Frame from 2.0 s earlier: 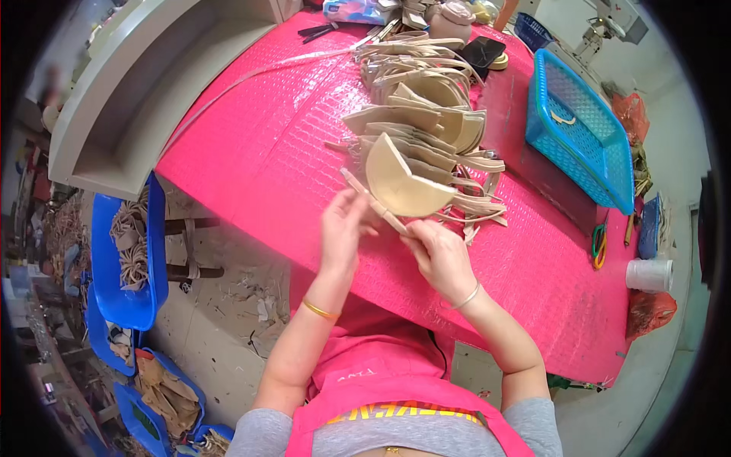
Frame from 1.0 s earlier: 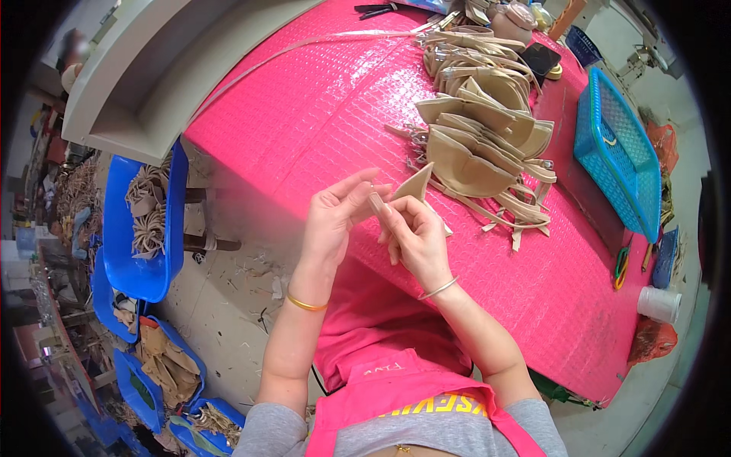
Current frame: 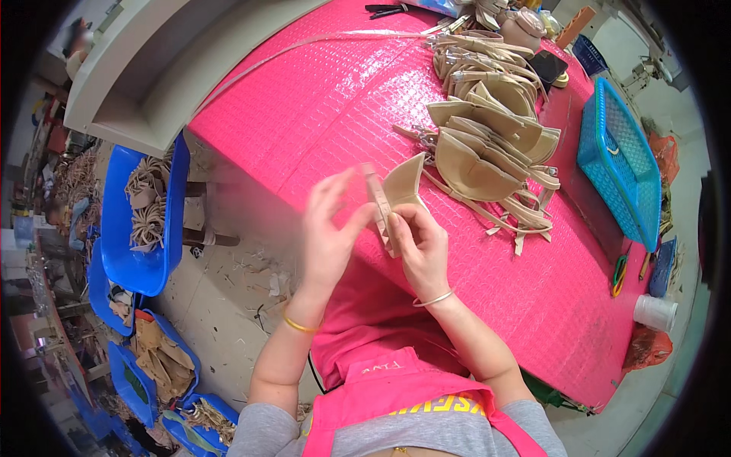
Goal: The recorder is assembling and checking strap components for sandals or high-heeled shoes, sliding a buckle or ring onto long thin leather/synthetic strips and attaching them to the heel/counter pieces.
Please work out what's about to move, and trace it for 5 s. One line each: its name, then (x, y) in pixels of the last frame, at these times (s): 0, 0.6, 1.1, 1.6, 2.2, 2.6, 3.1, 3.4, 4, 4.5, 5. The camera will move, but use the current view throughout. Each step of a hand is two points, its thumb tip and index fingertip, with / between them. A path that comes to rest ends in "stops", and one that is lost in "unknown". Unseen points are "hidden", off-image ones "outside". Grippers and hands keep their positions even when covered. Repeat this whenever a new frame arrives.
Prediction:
beige heel piece with buckle strap: (403, 185) (401, 181) (402, 191) (397, 195) (395, 217) (403, 195) (392, 211) (392, 211) (367, 196) (360, 199) (367, 237)
left hand: (371, 203)/(366, 181) (374, 201)/(398, 202) (386, 209)/(404, 209) (382, 220)/(404, 220) (375, 225)/(397, 237) (370, 216)/(389, 236) (367, 224)/(387, 228) (370, 228)/(389, 230) (349, 225)/(335, 190) (344, 224)/(344, 208) (353, 232)/(355, 222)
right hand: (390, 220)/(387, 216) (402, 226)/(397, 212) (411, 275)/(410, 265) (410, 280)/(408, 273) (402, 214)/(401, 206) (392, 224)/(388, 212) (400, 268)/(385, 255) (397, 278)/(382, 268) (374, 234)/(361, 221) (360, 217)/(368, 228) (354, 219)/(354, 218)

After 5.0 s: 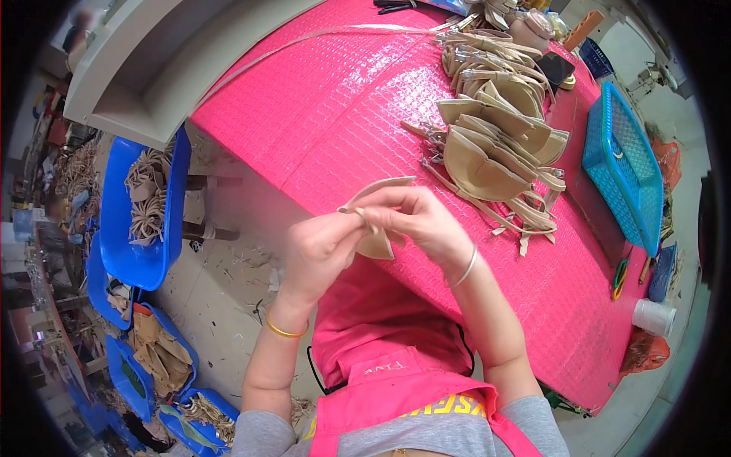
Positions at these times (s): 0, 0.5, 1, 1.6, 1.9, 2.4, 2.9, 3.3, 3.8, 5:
beige heel piece with buckle strap: (375, 234) (325, 71) (333, 59) stops
beige heel piece with buckle strap: (480, 170) (480, 170) (467, 189) (419, 177) (419, 177) (422, 154) (410, 161) (414, 173) (415, 182) (404, 219)
left hand: (362, 229)/(363, 219) (319, 62)/(318, 45) (430, 177)/(430, 172) (385, 132)/(380, 113) (376, 119)/(386, 119) (377, 143)/(385, 134) (376, 168)/(383, 150) (391, 192)/(406, 193) (395, 203)/(410, 201) (390, 226)/(398, 213)
right hand: (364, 216)/(363, 215) (550, 152)/(556, 141) (467, 258)/(465, 248) (418, 310)/(397, 300) (395, 280)/(383, 264) (399, 174)/(391, 178) (389, 192)/(380, 196) (423, 207)/(419, 186) (420, 253)/(413, 244) (420, 190)/(412, 190)

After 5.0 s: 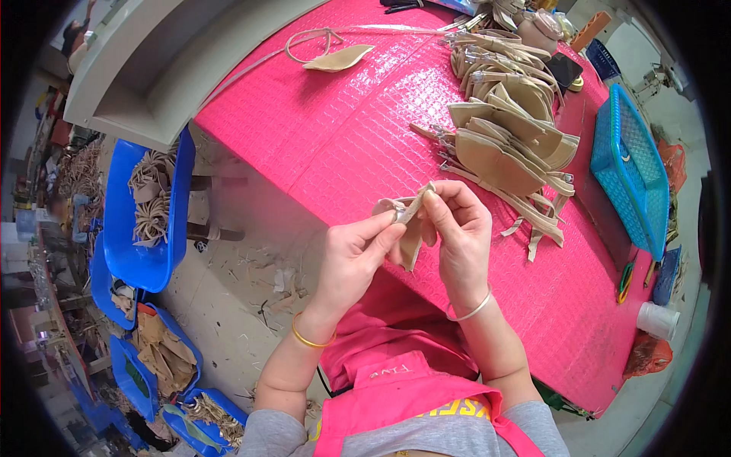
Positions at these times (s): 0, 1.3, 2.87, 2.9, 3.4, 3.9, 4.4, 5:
beige heel piece with buckle strap: (413, 225) (397, 240) (315, 67) stops
beige heel piece with buckle strap: (496, 165) (496, 165) (497, 188) (483, 186) (429, 192) (424, 181) (421, 174) (408, 165)
left hand: (399, 231)/(407, 218) (391, 222)/(395, 208) (452, 183)/(450, 172) (443, 181)/(440, 170) (371, 166)/(373, 152) (381, 172)/(390, 167) (389, 182)/(393, 166) (398, 204)/(387, 141)
right hand: (430, 196)/(421, 195) (436, 177)/(437, 171) (489, 227)/(492, 218) (483, 235)/(487, 226) (471, 306)/(460, 286) (404, 208)/(392, 204) (413, 193)/(400, 199) (401, 198)/(390, 196)

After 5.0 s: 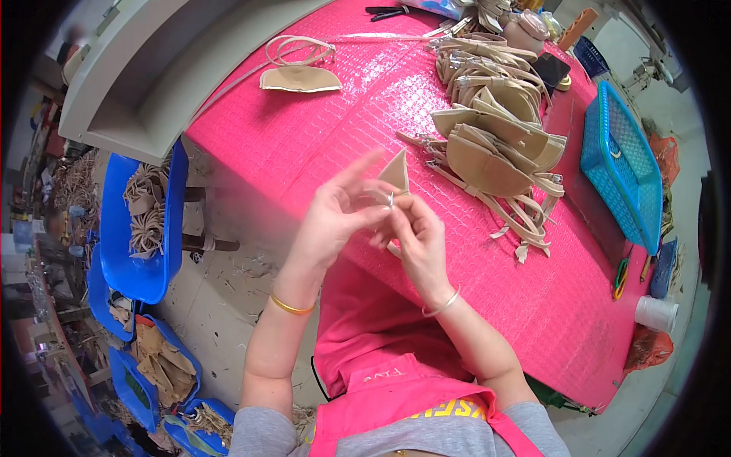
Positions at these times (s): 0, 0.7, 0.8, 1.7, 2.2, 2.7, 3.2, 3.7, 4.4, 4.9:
beige heel piece with buckle strap: (395, 175) (431, 198) (429, 197) (408, 224) (396, 251) (383, 246) (382, 243) (365, 198) (305, 70) (305, 70)
beige heel piece with buckle strap: (485, 168) (485, 168) (485, 168) (485, 168) (485, 168) (485, 168) (485, 168) (485, 168) (506, 184) (410, 180)
left hand: (386, 214)/(374, 152) (402, 215)/(419, 210) (402, 216)/(416, 213) (403, 238)/(409, 223) (393, 230)/(397, 210) (381, 215)/(379, 196) (388, 223)/(388, 209) (357, 178)/(361, 166) (415, 171)/(408, 170) (370, 163)/(350, 144)
right hand: (390, 207)/(379, 205) (421, 255)/(412, 242) (421, 259)/(413, 244) (431, 221)/(420, 212) (414, 227)/(420, 237) (405, 207)/(403, 213) (400, 213)/(407, 221) (387, 193)/(383, 164) (493, 207)/(497, 200) (468, 306)/(458, 283)

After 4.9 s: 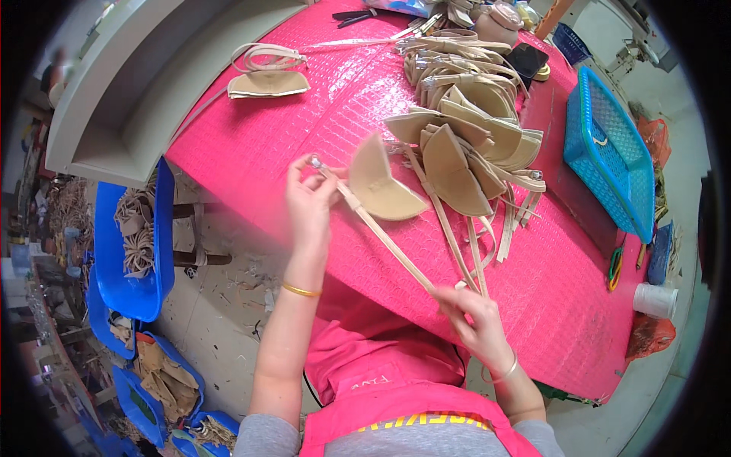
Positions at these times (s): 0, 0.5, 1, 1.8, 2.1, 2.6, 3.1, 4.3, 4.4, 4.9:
beige heel piece with buckle strap: (380, 186) (362, 174) (361, 174) (346, 177) (336, 179) (348, 201) (354, 225) (351, 216) (346, 221) (328, 232)
left hand: (338, 173)/(318, 155) (315, 170)/(319, 153) (316, 185)/(318, 168) (330, 219)/(336, 212) (336, 219)/(346, 207) (337, 212)/(351, 211) (338, 238)/(360, 239) (339, 234)/(339, 208) (335, 236)/(334, 216) (328, 215)/(327, 198)
right hand: (448, 311)/(435, 289) (337, 207)/(331, 200) (332, 185)/(329, 180) (348, 216)/(343, 199) (341, 212)/(334, 196) (364, 263)/(355, 258) (375, 198)/(375, 191) (355, 231)/(366, 245) (353, 228)/(366, 241) (338, 173)/(342, 162)

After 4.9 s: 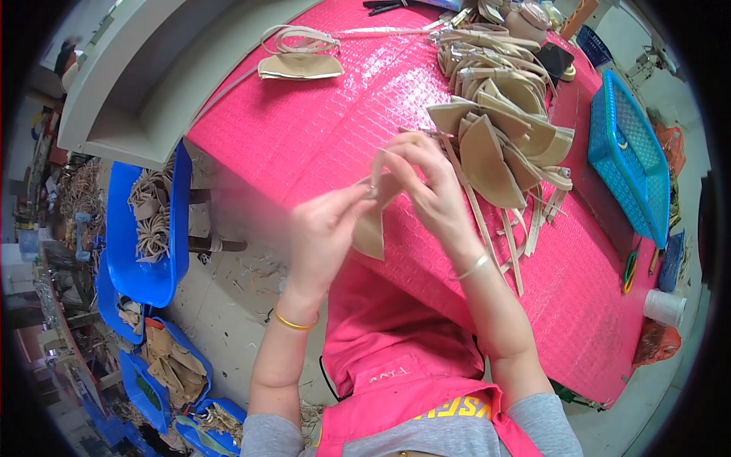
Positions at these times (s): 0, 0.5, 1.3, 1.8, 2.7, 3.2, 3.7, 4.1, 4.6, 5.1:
beige heel piece with buckle strap: (372, 217) (305, 68) (315, 56) stops
beige heel piece with buckle strap: (489, 165) (489, 165) (425, 173) (412, 186) (396, 187) (392, 190) (399, 175) (410, 174) (421, 179) (388, 189)
left hand: (366, 201)/(366, 183) (330, 108)/(324, 88) (379, 161)/(357, 135) (354, 140)/(353, 127) (346, 137)/(352, 131) (348, 142)/(351, 132) (341, 172)/(353, 155) (347, 178)/(358, 156) (359, 190)/(364, 163) (393, 209)/(405, 196)
right hand: (379, 159)/(383, 148) (329, 71)/(337, 59) (472, 307)/(467, 274) (425, 313)/(409, 304) (414, 316)/(396, 303) (395, 307)/(376, 297) (369, 193)/(366, 204) (369, 197)/(364, 206) (370, 196)/(363, 199) (422, 187)/(420, 173)

